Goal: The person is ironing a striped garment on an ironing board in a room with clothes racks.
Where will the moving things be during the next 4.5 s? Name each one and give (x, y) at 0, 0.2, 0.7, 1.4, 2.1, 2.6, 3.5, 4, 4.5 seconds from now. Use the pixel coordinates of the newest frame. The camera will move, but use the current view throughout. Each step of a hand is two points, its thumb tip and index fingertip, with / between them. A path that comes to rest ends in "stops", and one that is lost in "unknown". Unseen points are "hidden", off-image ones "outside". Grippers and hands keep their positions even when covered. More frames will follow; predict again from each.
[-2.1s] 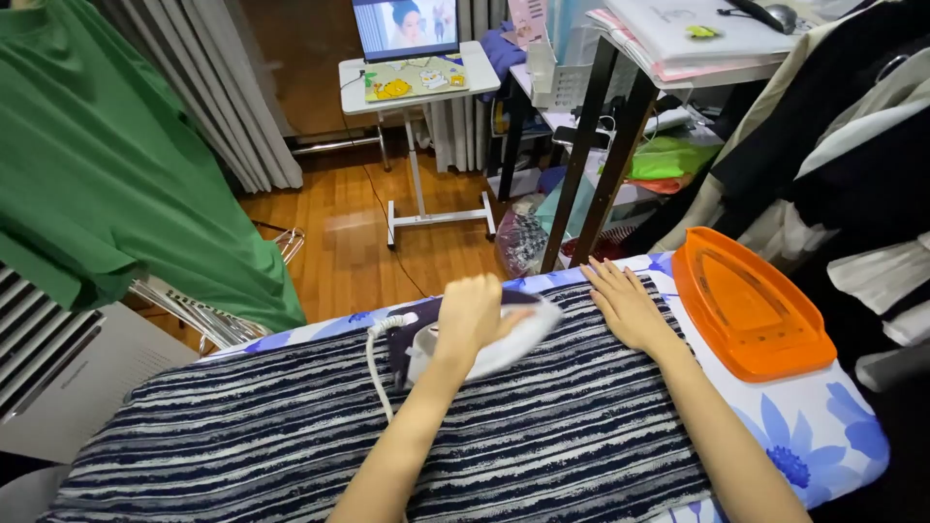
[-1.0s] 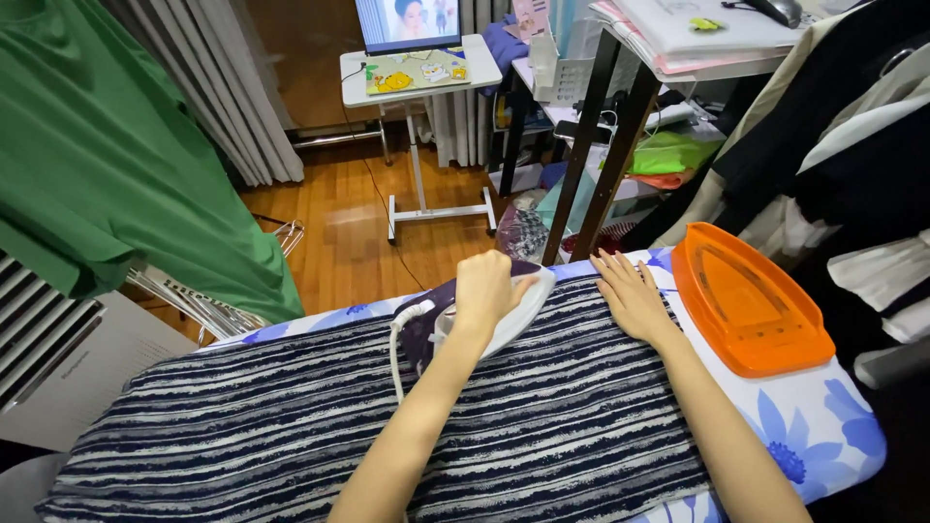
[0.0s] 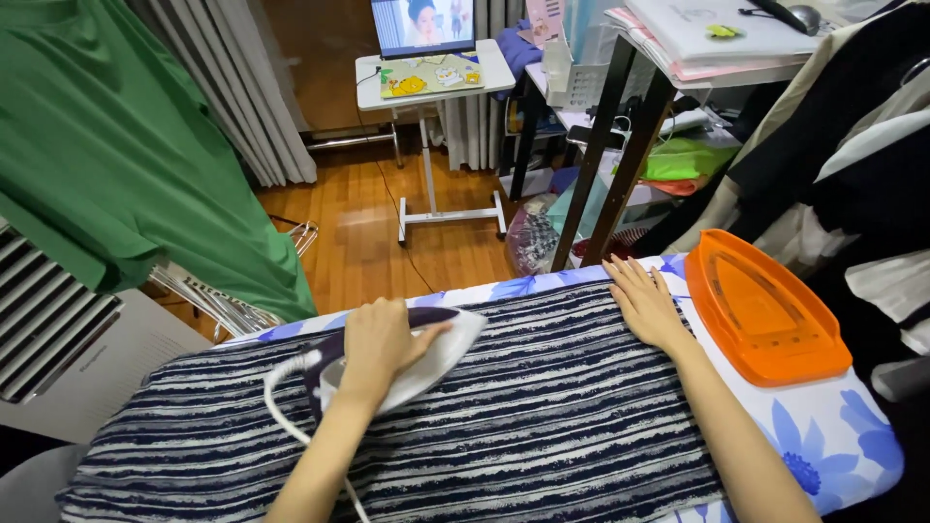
white and purple steam iron: (395, 360) (386, 359) (475, 406) (510, 317) (552, 382) (519, 410) (437, 354) (443, 457) (417, 352)
left hand: (450, 332)/(399, 326) (436, 309)/(391, 314) (544, 427)/(486, 397) (575, 295)/(539, 283) (362, 320)/(367, 316) (184, 377)/(165, 368) (178, 374)/(171, 381) (158, 377)/(155, 366) (213, 374)/(196, 349)
right hand: (612, 287)/(602, 264) (612, 287)/(601, 264) (613, 286)/(603, 263) (675, 265)/(660, 240) (538, 338)/(566, 328) (492, 373)/(533, 388) (421, 308)/(451, 328) (427, 439)/(464, 445) (396, 302)/(424, 325)

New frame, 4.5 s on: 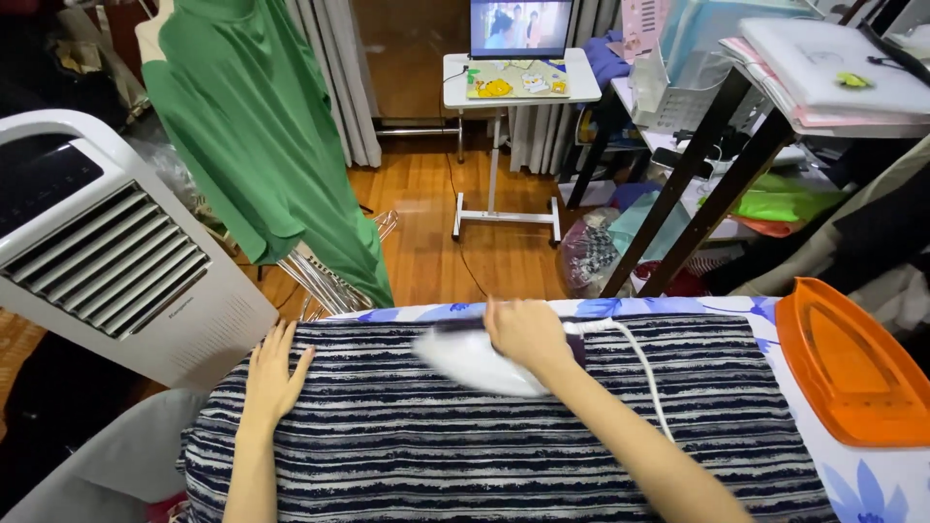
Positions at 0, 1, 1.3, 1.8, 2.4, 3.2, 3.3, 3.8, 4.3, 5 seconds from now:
white and purple steam iron: (500, 356) (519, 343) (532, 344) (571, 476) (563, 331) (532, 416) (530, 378) (521, 348) (530, 468) (508, 339)
right hand: (486, 307)/(507, 332) (513, 294)/(530, 327) (524, 294)/(547, 326) (551, 488)/(568, 497) (560, 281)/(577, 313) (522, 377)/(545, 399) (521, 330)/(548, 364) (511, 299)/(530, 329) (497, 470)/(524, 475) (496, 291)/(517, 324)

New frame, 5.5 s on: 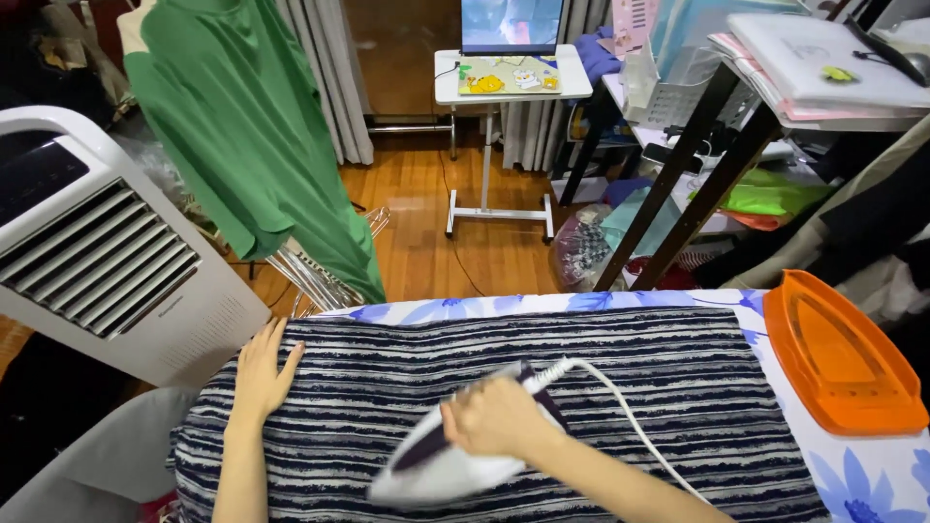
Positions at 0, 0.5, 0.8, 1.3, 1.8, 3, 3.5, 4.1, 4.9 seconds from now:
white and purple steam iron: (465, 443) (446, 344) (440, 444) (437, 345) (424, 420) (378, 340) (335, 501) (438, 327) (445, 325)
left hand: (299, 343)/(286, 317) (302, 340)/(286, 317) (300, 340)/(287, 317) (255, 344)/(237, 331) (245, 345)/(237, 349) (224, 364)/(222, 375) (219, 370)/(229, 366) (312, 380)/(290, 349) (311, 318)/(281, 307)
right hand: (441, 408)/(471, 421) (427, 300)/(445, 318) (412, 420)/(436, 426) (419, 300)/(434, 320) (399, 387)/(424, 394) (351, 302)/(359, 313) (278, 486)/(324, 488) (420, 277)/(433, 295) (426, 277)/(434, 297)

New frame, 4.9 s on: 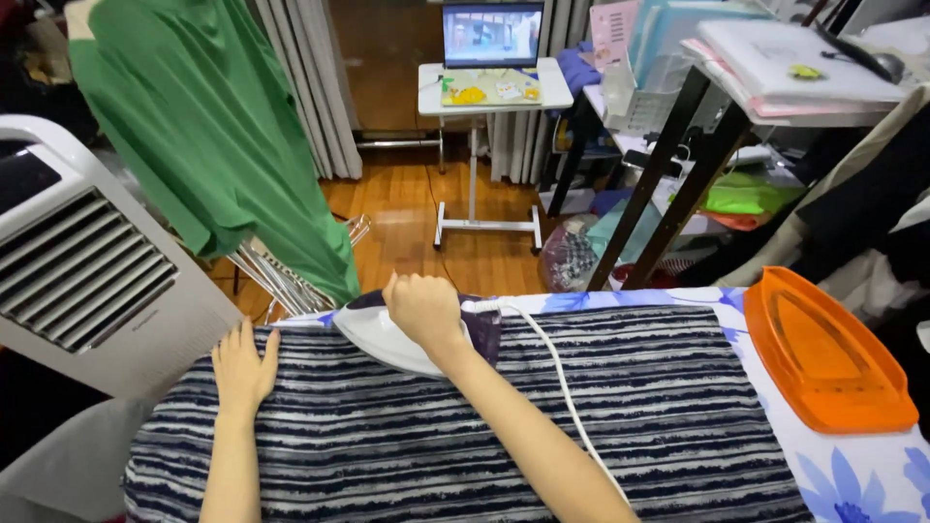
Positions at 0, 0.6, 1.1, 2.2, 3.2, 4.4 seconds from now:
white and purple steam iron: (414, 333) (481, 471) (496, 356) (523, 350) (535, 333) (555, 371)
left hand: (277, 329)/(248, 318) (274, 330)/(252, 317) (276, 332)/(253, 318) (278, 332)/(256, 320) (304, 343)/(256, 319) (291, 334)/(256, 317)
right hand: (394, 282)/(404, 303) (448, 465)/(483, 467) (477, 310)/(502, 331) (496, 298)/(527, 320) (525, 279)/(541, 307) (559, 313)/(593, 352)

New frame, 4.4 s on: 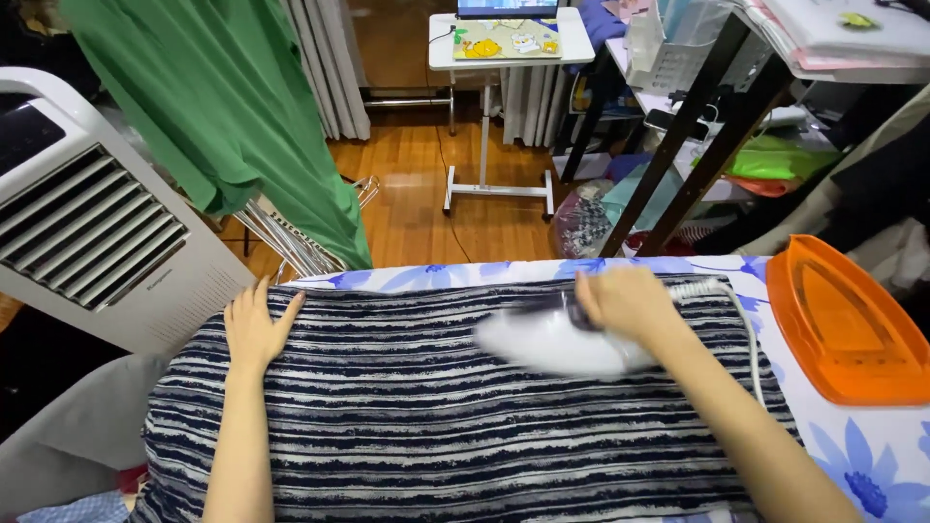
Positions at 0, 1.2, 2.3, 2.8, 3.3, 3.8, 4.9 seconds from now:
white and purple steam iron: (567, 334) (521, 294) (434, 307) (435, 403) (458, 442) (457, 434) (434, 323)
right hand: (573, 276)/(607, 315) (517, 240)/(539, 271) (414, 255)/(436, 276) (415, 364)/(455, 379) (438, 408)/(479, 421) (439, 396)/(481, 408) (416, 278)/(444, 292)

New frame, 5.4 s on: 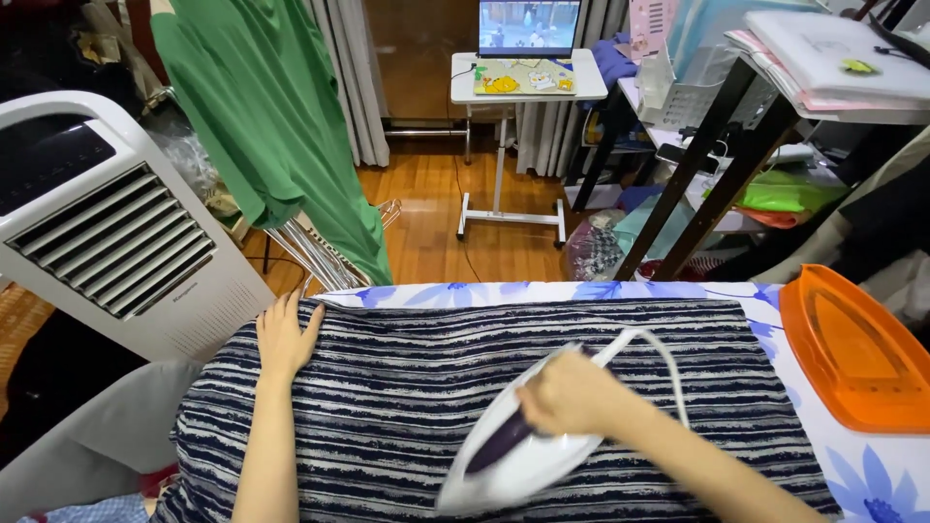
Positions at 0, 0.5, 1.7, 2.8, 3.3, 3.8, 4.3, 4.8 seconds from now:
white and purple steam iron: (523, 436) (573, 320) (487, 313) (412, 362) (378, 317) (468, 466) (506, 303) (509, 434)
left hand: (320, 306)/(299, 289) (319, 303)/(297, 291) (318, 304)/(296, 292) (294, 311)/(270, 312) (277, 309)/(251, 293) (293, 316)/(277, 300) (294, 317)/(277, 296) (353, 319)/(343, 288)
right hand: (513, 399)/(549, 416) (573, 267)/(592, 297) (478, 267)/(498, 287) (390, 320)/(415, 322) (350, 266)/(371, 285) (442, 479)/(485, 469) (498, 250)/(516, 276) (506, 399)/(543, 418)

